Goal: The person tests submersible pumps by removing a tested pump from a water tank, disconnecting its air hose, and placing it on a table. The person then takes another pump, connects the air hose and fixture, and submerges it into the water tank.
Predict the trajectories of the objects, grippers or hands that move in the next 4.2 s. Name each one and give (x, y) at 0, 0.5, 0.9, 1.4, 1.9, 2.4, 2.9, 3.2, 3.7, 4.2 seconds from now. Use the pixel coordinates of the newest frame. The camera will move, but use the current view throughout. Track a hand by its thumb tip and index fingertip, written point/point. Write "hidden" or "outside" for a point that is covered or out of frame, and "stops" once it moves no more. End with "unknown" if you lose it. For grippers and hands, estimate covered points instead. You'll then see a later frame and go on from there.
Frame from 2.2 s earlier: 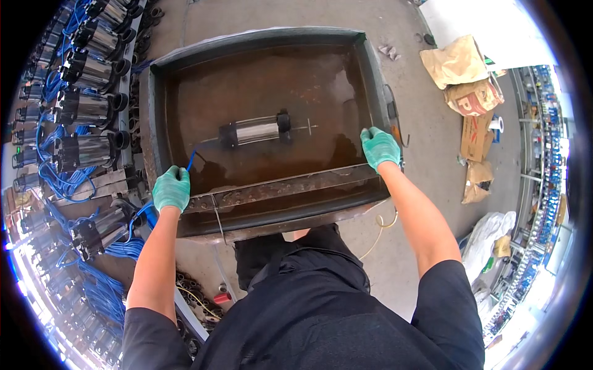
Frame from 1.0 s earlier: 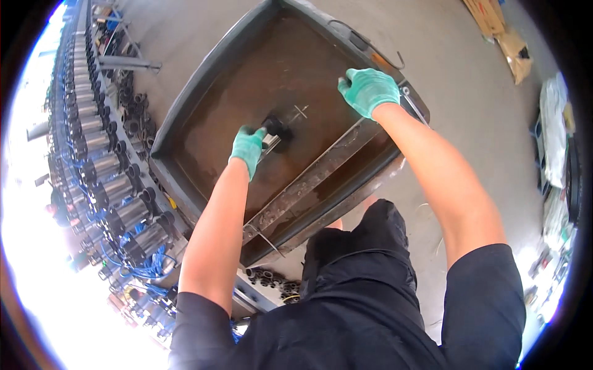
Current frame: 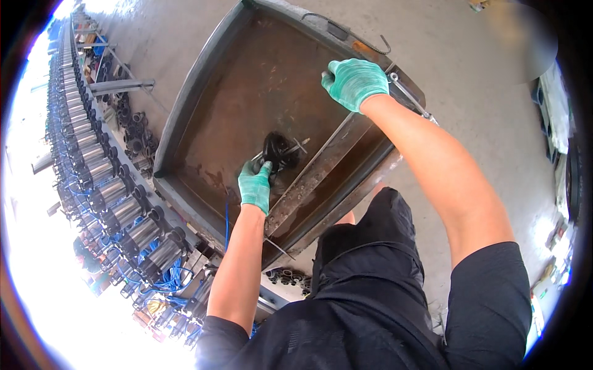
steel and black submersible pump: (269, 161) (271, 161) (270, 162) (232, 205) (265, 253) (293, 235) (301, 218) (295, 221) (299, 205) (300, 203)
T-shaped metal air fixture: (298, 146) (300, 146) (300, 146) (257, 193) (298, 221) (345, 182) (358, 163) hidden hidden hidden
metal T-handle socket wrench: hidden hidden hidden hidden hidden (252, 286) (255, 272) (259, 267) (263, 254) (261, 261)
left hand: (269, 161)/(265, 159) (273, 162)/(268, 158) (271, 162)/(266, 163) (209, 234)/(206, 247) (258, 268)/(254, 282) (318, 222)/(308, 233) (267, 272)/(248, 263) (263, 264)/(256, 255) (253, 237)/(266, 242) (267, 253)/(260, 242)
right hand: (328, 74)/(340, 75) (329, 73)/(340, 75) (329, 72)/(340, 75) (328, 71)/(339, 71) (327, 71)/(338, 70) (324, 71)/(336, 69) (326, 66)/(332, 56) (288, 224)/(290, 213) (288, 201)/(293, 190) (290, 200)/(295, 188)

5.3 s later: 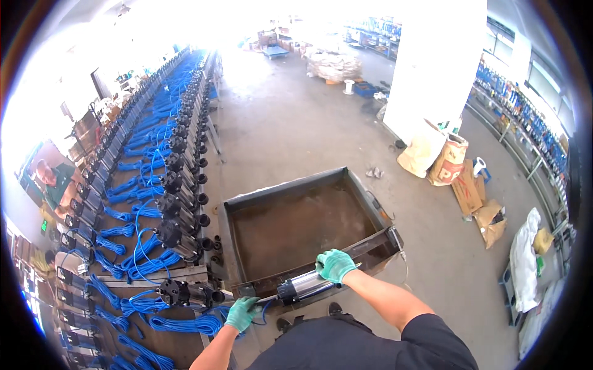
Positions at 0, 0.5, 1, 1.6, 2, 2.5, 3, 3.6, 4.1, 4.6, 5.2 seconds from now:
T-shaped metal air fixture: (356, 265) hidden hidden hidden (353, 268) (345, 273) (344, 273) (340, 273) (341, 274) (349, 268) (372, 250)
metal T-handle socket wrench: (263, 300) (264, 298) (264, 298) (250, 294) stops
left hand: (261, 305)/(256, 297) (256, 298)/(256, 296) (258, 304)/(258, 298) (246, 298)/(244, 292) (290, 301)/(278, 288) (292, 303)/(276, 290) (290, 303)/(275, 290) (289, 303)/(274, 289) (289, 303)/(273, 289) (280, 306)/(265, 295) (264, 322)/(260, 321)
right hand: (320, 264)/(322, 262) (319, 263)/(322, 262) (322, 262)/(325, 261) (322, 263)/(325, 261) (348, 258)/(350, 251) (349, 275)/(353, 270) (349, 267)/(345, 265) (354, 274)/(348, 268) (347, 266)/(341, 261) (357, 270)/(349, 264) (381, 252)/(379, 247)

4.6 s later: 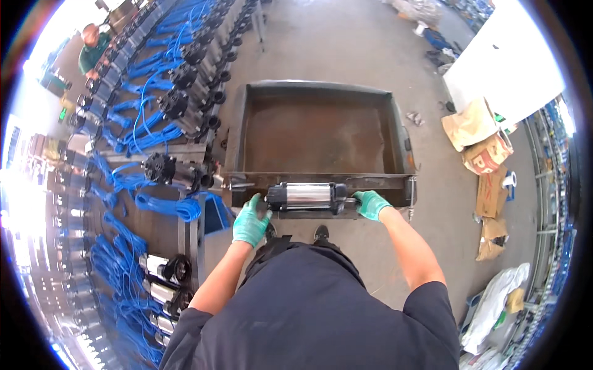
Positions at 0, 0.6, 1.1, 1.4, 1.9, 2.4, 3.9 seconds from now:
steel and black submersible pump: (307, 196) (298, 199) (320, 197) (351, 190) (353, 190) (343, 190) (327, 193)
T-shaped metal air fixture: (352, 200) (384, 192) hidden hidden hidden hidden hidden
left hand: (268, 212)/(256, 195) (247, 224)/(244, 221) (252, 203)/(254, 210) (304, 195)/(304, 189) (311, 185)/(309, 180) (306, 181)/(302, 181) (269, 180)/(270, 182)
right hand: (360, 206)/(354, 195) (391, 199)/(392, 194) (402, 193)/(406, 190) (364, 203)/(366, 202) (369, 190)/(373, 185) (364, 198)/(371, 194) (356, 197)/(355, 185)

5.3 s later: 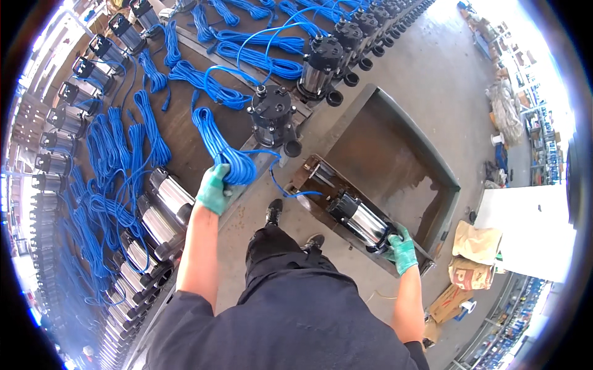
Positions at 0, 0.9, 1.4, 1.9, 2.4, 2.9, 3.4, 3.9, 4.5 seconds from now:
steel and black submersible pump: (361, 220) (202, 159) stops
steel and black submersible pump: (272, 116) (272, 116) (272, 116) (272, 116) (296, 158) (369, 223) (359, 222) (360, 221) (357, 218)
coiled blue power cable: (221, 148) (62, 211) (130, 111) (157, 109) stops
left hand: (228, 163)/(233, 166) (95, 235)/(87, 204) (162, 132)/(153, 131) (247, 84)/(256, 82) (329, 141)/(328, 155) (384, 193)/(378, 197) (321, 186)/(314, 189) (324, 202)/(324, 198) (333, 212)/(329, 189)
right hand: (390, 238)/(393, 224) (219, 163)/(226, 163) (339, 192)/(340, 188) (361, 248)/(361, 244) (362, 233)/(362, 228) (382, 252)/(385, 234) (391, 239)/(396, 232) (396, 261)/(404, 259) (409, 272)/(408, 273)

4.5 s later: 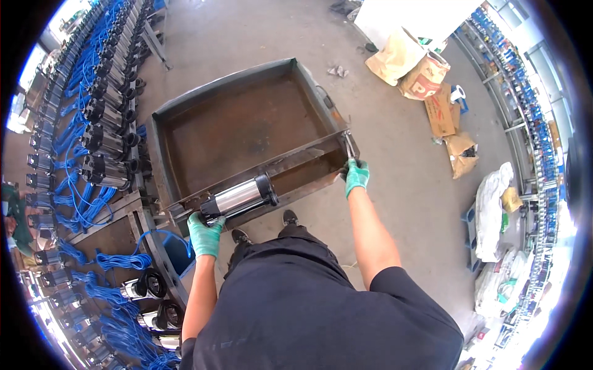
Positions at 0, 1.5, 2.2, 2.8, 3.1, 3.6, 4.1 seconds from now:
T-shaped metal air fixture: (345, 172) (285, 182) stops
right hand: (351, 157)/(353, 158) (287, 174)/(289, 174) (284, 171)/(286, 169) (286, 170)/(287, 183) (290, 164)/(285, 180) (287, 173)/(288, 176) (283, 169)/(290, 185)

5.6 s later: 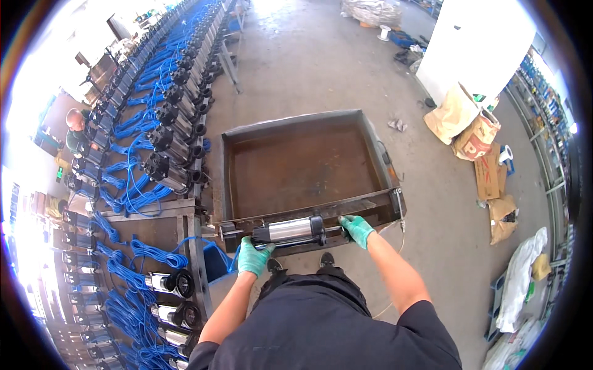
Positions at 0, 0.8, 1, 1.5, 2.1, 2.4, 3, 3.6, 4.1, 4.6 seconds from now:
metal air chuck with hose: (400, 204) (400, 204) (400, 204) (400, 204) (399, 207) (399, 198) (360, 235) (357, 237) (385, 225) (403, 203)
right hand: (340, 220)/(338, 223) (338, 231)/(339, 219) (341, 235)/(338, 222) (338, 220)/(336, 223) (396, 222)/(408, 219) (388, 190)/(399, 189) (354, 220)/(349, 222) (350, 217)/(346, 221) (379, 212)/(381, 207) (398, 191)/(403, 189)

